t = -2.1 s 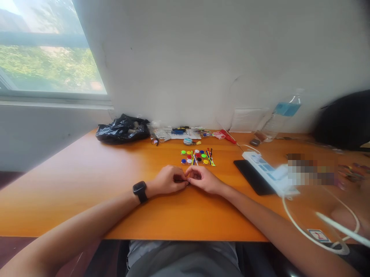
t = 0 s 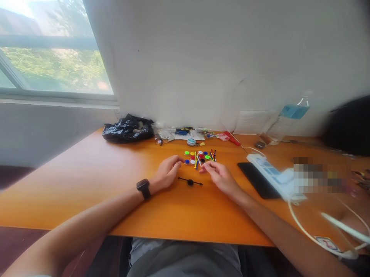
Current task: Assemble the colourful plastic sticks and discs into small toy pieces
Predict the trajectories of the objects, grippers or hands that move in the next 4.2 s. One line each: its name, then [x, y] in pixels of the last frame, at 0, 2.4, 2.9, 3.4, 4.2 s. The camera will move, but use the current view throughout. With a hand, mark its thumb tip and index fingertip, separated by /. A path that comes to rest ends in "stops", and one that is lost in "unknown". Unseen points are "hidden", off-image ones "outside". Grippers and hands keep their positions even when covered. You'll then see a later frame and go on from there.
left hand: [180, 162]/[185, 164] [180, 158]/[184, 164] [180, 158]/[184, 164] [181, 159]/[185, 165] [182, 158]/[183, 154]

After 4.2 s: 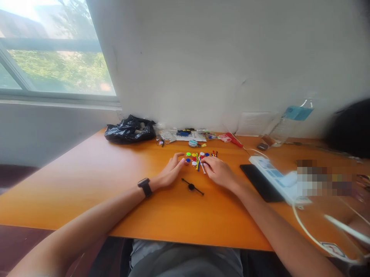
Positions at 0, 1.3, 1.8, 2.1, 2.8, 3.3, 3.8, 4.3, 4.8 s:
white plastic disc: [194, 164] [192, 166] [190, 169] [189, 170] [188, 171] [188, 170] [187, 170] [186, 165] [187, 167]
white plastic stick: [202, 165] hidden [202, 163] [201, 163] [201, 163] [200, 161] [196, 160] [191, 162] [186, 167]
left hand: [184, 159]/[185, 155] [185, 160]/[189, 165] [188, 167]/[191, 169] [188, 168]/[190, 171] [189, 171]/[190, 172] [189, 171]/[190, 170] [190, 171]/[188, 169] [191, 170]/[190, 164] [193, 172]/[192, 167]
right hand: [205, 163]/[201, 164] [198, 168]/[191, 165] [204, 167]/[207, 169] [204, 168]/[207, 171] [204, 166]/[206, 169] [207, 164]/[207, 168] [202, 161]/[202, 163] [196, 165]/[197, 165] [194, 168]/[194, 169]

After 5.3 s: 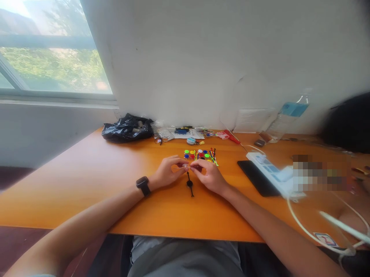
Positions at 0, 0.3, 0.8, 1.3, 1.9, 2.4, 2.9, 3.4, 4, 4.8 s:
white plastic disc: [186, 166] [187, 167] [187, 168] [186, 170] [187, 165] [185, 162] [185, 163] [186, 167] [179, 157] [180, 160]
white plastic stick: [186, 166] [187, 167] [187, 168] [185, 172] [188, 165] [185, 163] [186, 163] [186, 168] [178, 158] [180, 161]
left hand: [189, 168]/[189, 166] [189, 169]/[189, 166] [188, 168]/[188, 167] [187, 166]/[192, 170] [188, 166]/[187, 163] [185, 161]/[184, 161] [187, 164]/[188, 162] [187, 165]/[190, 163] [180, 153]/[182, 153] [183, 160]/[182, 161]
right hand: [191, 168]/[190, 169] [192, 167]/[190, 169] [192, 168]/[190, 171] [193, 168]/[191, 170] [199, 165]/[199, 149] [211, 152]/[210, 178] [205, 154]/[204, 178] [211, 150]/[208, 176] [207, 152]/[204, 173] [189, 177]/[195, 179]

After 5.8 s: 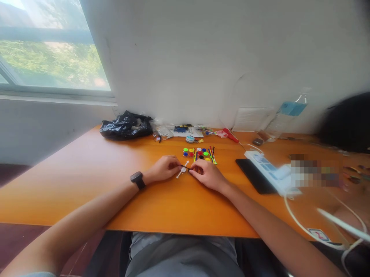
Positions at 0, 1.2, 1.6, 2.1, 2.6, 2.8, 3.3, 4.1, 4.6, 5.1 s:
black stick and disc toy piece: [185, 168] hidden hidden hidden [164, 156] stops
white plastic disc: [183, 170] hidden hidden hidden [158, 156] stops
white plastic stick: [183, 170] hidden hidden hidden [158, 156] stops
red plastic disc: [191, 155] [191, 155] [191, 155] [191, 155] [191, 155] [191, 155] [190, 162] [186, 167] [183, 159] [181, 151]
yellow plastic disc: [191, 150] [191, 150] [191, 150] [191, 150] [191, 150] [191, 150] [191, 150] [191, 150] [190, 150] [185, 162]
left hand: [181, 168]/[181, 171] [181, 161]/[186, 160] [175, 161]/[181, 158] [174, 159]/[172, 153] [189, 182]/[198, 166] [189, 181]/[193, 166] [186, 176]/[188, 170] [185, 169]/[185, 170] [181, 165]/[180, 168] [182, 165]/[186, 157]
right hand: [191, 171]/[191, 172] [183, 183]/[178, 171] [192, 166]/[192, 167] [194, 166]/[195, 163] [195, 165]/[192, 160] [195, 160]/[189, 152] [192, 165]/[187, 153] [196, 157]/[191, 144] [194, 160]/[188, 150] [191, 170]/[184, 165]

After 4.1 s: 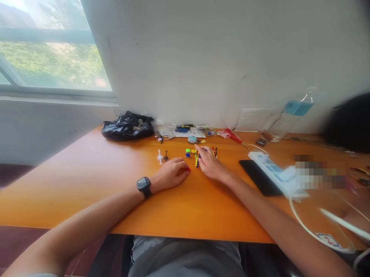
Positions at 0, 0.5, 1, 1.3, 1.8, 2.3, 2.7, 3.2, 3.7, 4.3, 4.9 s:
red plastic disc: [188, 169] [185, 161] [183, 153] stops
yellow plastic disc: [193, 152] [192, 152] [188, 164] [188, 167] [189, 170] [189, 175] [192, 180] [192, 180] [194, 184] [193, 182] [185, 180]
yellow plastic stick: [197, 160] [197, 159] [197, 159] [197, 158] [196, 161] [195, 166] [195, 165] [194, 169] [191, 166] [199, 174] [192, 171]
left hand: [187, 171]/[188, 172] [183, 167]/[182, 170] [185, 167]/[188, 158] [184, 170]/[191, 168] [188, 171]/[188, 175] [190, 176]/[192, 176] [193, 182]/[194, 181] [194, 182]/[194, 182] [195, 186]/[195, 185] [193, 183]/[192, 182] [188, 172]/[188, 174]
right hand: [199, 158]/[193, 145] [196, 161]/[190, 151] [194, 172]/[186, 167] [199, 167]/[196, 165] [195, 172]/[192, 169] [200, 165]/[195, 164] [199, 163]/[195, 163] [198, 164]/[195, 168] [196, 162]/[193, 164] [202, 168]/[198, 170] [197, 170]/[195, 172]

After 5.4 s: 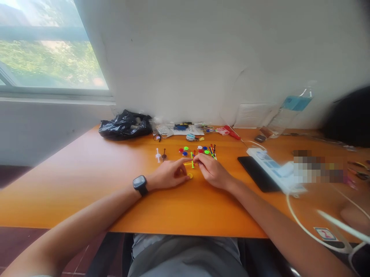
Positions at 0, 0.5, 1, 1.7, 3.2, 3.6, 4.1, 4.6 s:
yellow plastic stick: [188, 162] [189, 167] [189, 168] [190, 170] [190, 172] [191, 173] [192, 173] [194, 175]
left hand: [188, 177]/[192, 160] [188, 170]/[188, 169] [189, 170]/[188, 171] [189, 171]/[187, 174] [189, 175]/[189, 178] [188, 176]/[188, 179] [188, 176]/[187, 181] [186, 164]/[188, 166]
right hand: [200, 163]/[195, 165] [192, 168]/[190, 169] [191, 168]/[191, 170] [193, 171]/[194, 173] [192, 174]/[193, 171] [191, 174]/[192, 172] [192, 174]/[195, 174] [203, 156]/[203, 161]

